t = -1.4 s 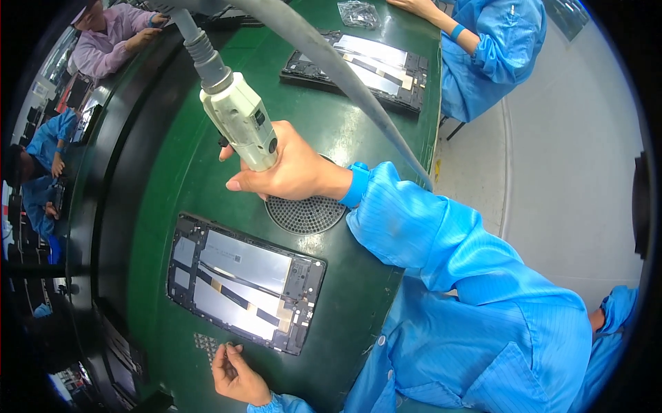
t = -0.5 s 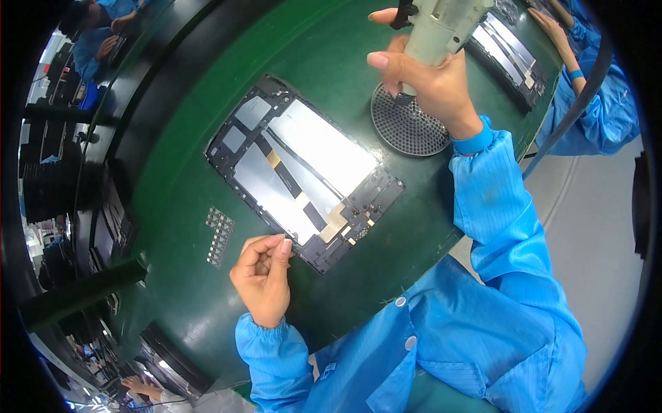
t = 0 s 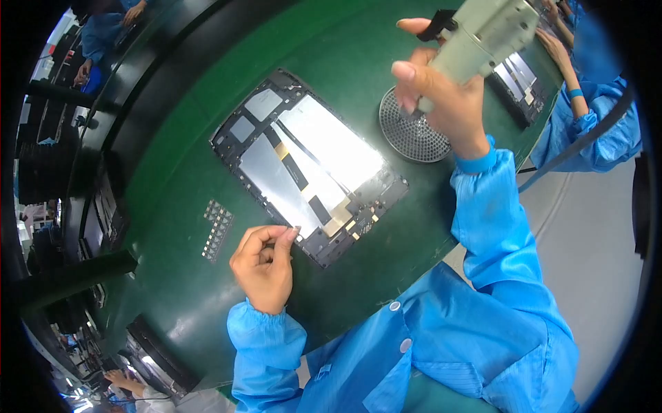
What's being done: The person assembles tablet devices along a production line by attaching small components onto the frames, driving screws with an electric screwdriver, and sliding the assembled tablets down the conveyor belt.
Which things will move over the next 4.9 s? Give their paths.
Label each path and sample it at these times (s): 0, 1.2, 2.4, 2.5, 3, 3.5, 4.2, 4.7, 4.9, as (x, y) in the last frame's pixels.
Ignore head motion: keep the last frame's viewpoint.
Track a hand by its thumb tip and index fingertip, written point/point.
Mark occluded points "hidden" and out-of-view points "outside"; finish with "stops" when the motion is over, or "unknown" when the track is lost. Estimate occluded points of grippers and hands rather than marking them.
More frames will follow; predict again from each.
pale green electric screwdriver: (481, 39) (326, 123) (418, 16) (421, 17) (416, 18) (455, 42) (296, 111) stops
black tablet frame with silver panel: (308, 168) (308, 168) (308, 168) (308, 168) (323, 142) (313, 134) (296, 131) (285, 129) (285, 126)
left hand: (291, 229)/(282, 227) (301, 196)/(303, 194) (293, 193)/(278, 202) (292, 197)/(281, 206) (341, 240)/(334, 230) (345, 226)/(346, 215) unknown
right hand: (396, 70)/(398, 25) (269, 211)/(259, 160) (373, 53)/(379, 34) (373, 53)/(381, 36) (371, 53)/(379, 35) (337, 93)/(341, 45) (247, 189)/(236, 148) (248, 192)/(244, 151) (249, 196)/(241, 153)

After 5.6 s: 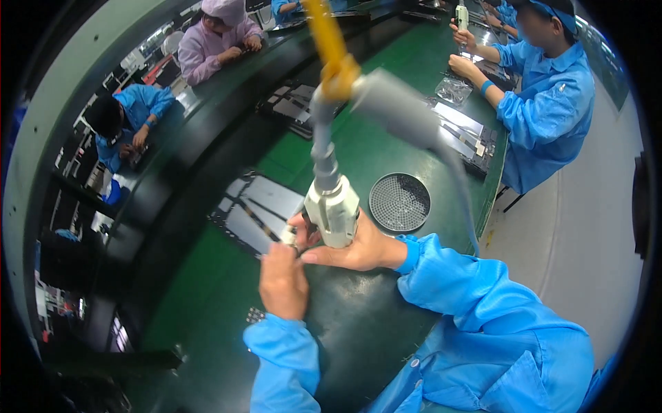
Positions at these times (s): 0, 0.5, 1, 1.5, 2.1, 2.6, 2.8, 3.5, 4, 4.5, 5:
pale green electric screwdriver: (333, 210) (334, 240) (368, 195) (373, 184) (361, 196) (355, 173) (372, 172) (326, 239) (296, 258) (311, 196) (351, 205)
black tablet frame with silver panel: (264, 215) (210, 209) (168, 259) stops
black tablet frame with silver panel: (292, 107) (292, 107) (292, 107) (292, 107) (292, 107) (292, 107) (292, 107) (292, 107) (243, 150) (284, 256) (328, 286)
left hand: (298, 261)/(291, 246) (242, 252)/(229, 241) (361, 288)/(338, 274) (364, 284)/(343, 270) (358, 282)/(342, 271) (360, 280)/(344, 268) (368, 279)/(355, 265) (302, 241)/(293, 229) (240, 194)/(242, 162) (296, 314)/(286, 283) (363, 353)/(306, 324)
right hand: (306, 262)/(295, 220) (322, 276)/(316, 242) (337, 237)/(330, 206) (345, 224)/(337, 196) (338, 233)/(332, 205) (333, 210)/(327, 186) (345, 207)/(342, 182) (312, 266)/(305, 241) (304, 273)/(291, 250) (319, 228)/(316, 202) (369, 264)/(317, 231)

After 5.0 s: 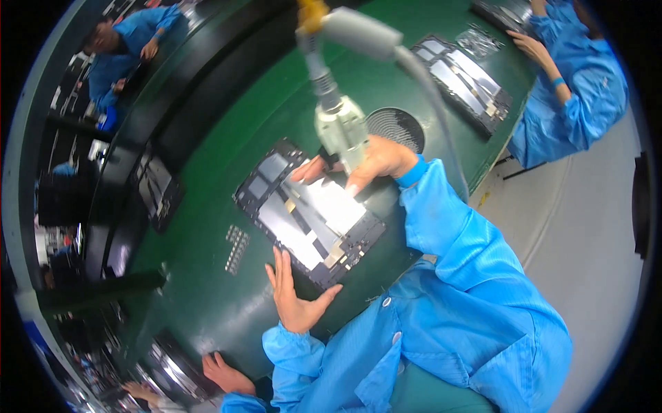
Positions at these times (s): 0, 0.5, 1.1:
pale green electric screwdriver: (342, 132) (363, 116) (364, 110)
left hand: (337, 289)/(285, 251) (245, 249)/(221, 242) (240, 236)/(233, 234)
right hand: (351, 197)/(304, 155) (355, 179)/(318, 148) (348, 169)/(319, 136)

